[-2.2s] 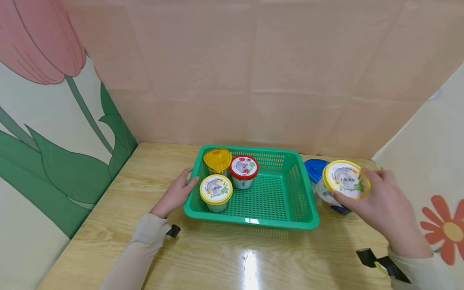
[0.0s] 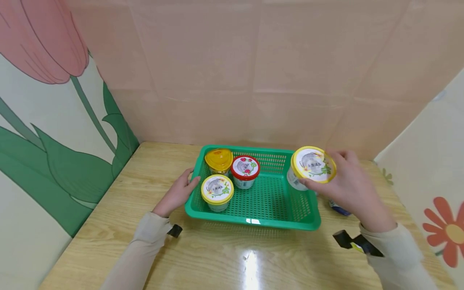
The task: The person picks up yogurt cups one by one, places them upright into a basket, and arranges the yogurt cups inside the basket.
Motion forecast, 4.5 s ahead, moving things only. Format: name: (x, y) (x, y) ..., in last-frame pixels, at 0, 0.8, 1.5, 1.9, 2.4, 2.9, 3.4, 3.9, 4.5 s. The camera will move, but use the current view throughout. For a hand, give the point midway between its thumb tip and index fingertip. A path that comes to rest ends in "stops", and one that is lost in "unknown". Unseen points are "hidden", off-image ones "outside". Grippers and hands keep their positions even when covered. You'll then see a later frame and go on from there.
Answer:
yogurt cup with yellow-rimmed koala lid: (311, 168) (285, 175) (267, 184) (258, 189) (252, 192) (249, 194) stops
right hand: (323, 167) (296, 173) (277, 182) (269, 187) (261, 191) (259, 193) stops

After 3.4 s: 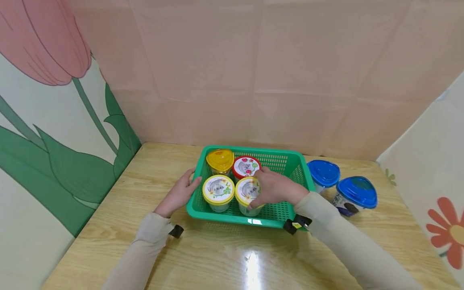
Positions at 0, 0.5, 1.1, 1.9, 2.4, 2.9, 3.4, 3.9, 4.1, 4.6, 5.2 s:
right hand: (260, 194) (260, 196) (259, 196) (261, 196) (261, 195) (266, 188) (281, 180) (307, 170) (317, 170) (333, 169) (335, 169)

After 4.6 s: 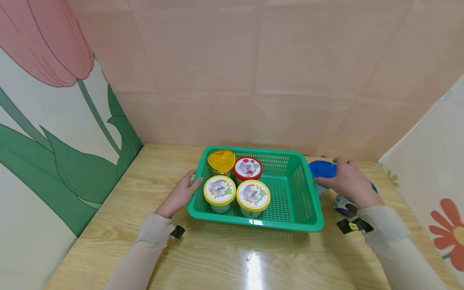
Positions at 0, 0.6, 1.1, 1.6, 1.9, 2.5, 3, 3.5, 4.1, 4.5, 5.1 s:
yogurt cup with blue triangular lid: (321, 176) (321, 177) (320, 176) (320, 177) (320, 177) (323, 173) (325, 169) (326, 163) (327, 158) (326, 156) (325, 153)
right hand: (334, 170) (336, 170) (337, 173) (336, 175) (336, 176) (338, 170) (342, 166) (343, 160) (344, 155) (343, 154) (342, 151)

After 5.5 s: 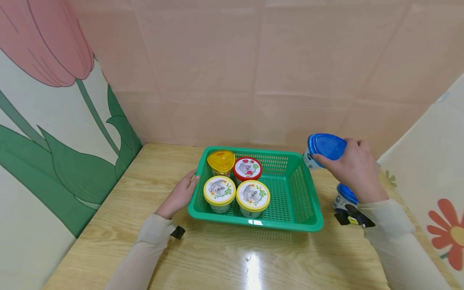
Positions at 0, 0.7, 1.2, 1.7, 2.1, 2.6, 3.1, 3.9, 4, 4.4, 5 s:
yogurt cup with blue triangular lid: (324, 151) (315, 149) (307, 150) (300, 153) (296, 155) (291, 159) (288, 163) (281, 169) (281, 170) (279, 172) (277, 174)
right hand: (340, 149) (330, 147) (322, 148) (315, 149) (311, 151) (305, 155) (302, 158) (295, 163) (295, 163) (293, 167) (291, 168)

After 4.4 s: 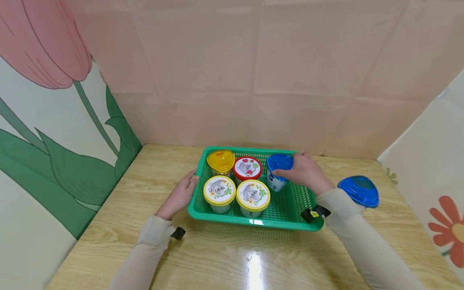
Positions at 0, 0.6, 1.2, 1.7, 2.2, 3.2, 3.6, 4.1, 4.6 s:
right hand: (293, 166) (291, 167) (290, 165) (290, 165) (292, 163) (304, 161) (313, 161) (333, 168) (355, 174)

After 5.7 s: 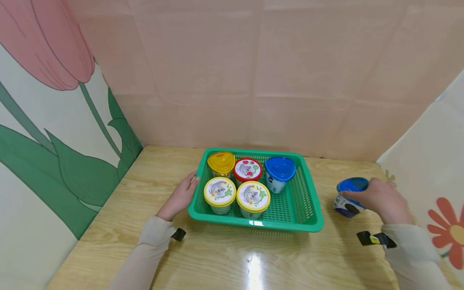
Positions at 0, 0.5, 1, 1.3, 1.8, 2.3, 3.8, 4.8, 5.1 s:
blue-lidded yogurt cup with cookie picture: (352, 197) (350, 197) (350, 195) (351, 193) (351, 190) (349, 186) (342, 180) (324, 175) (315, 175)
right hand: (366, 193) (366, 194) (366, 192) (368, 188) (368, 184) (367, 180) (355, 170) (335, 169) (325, 169)

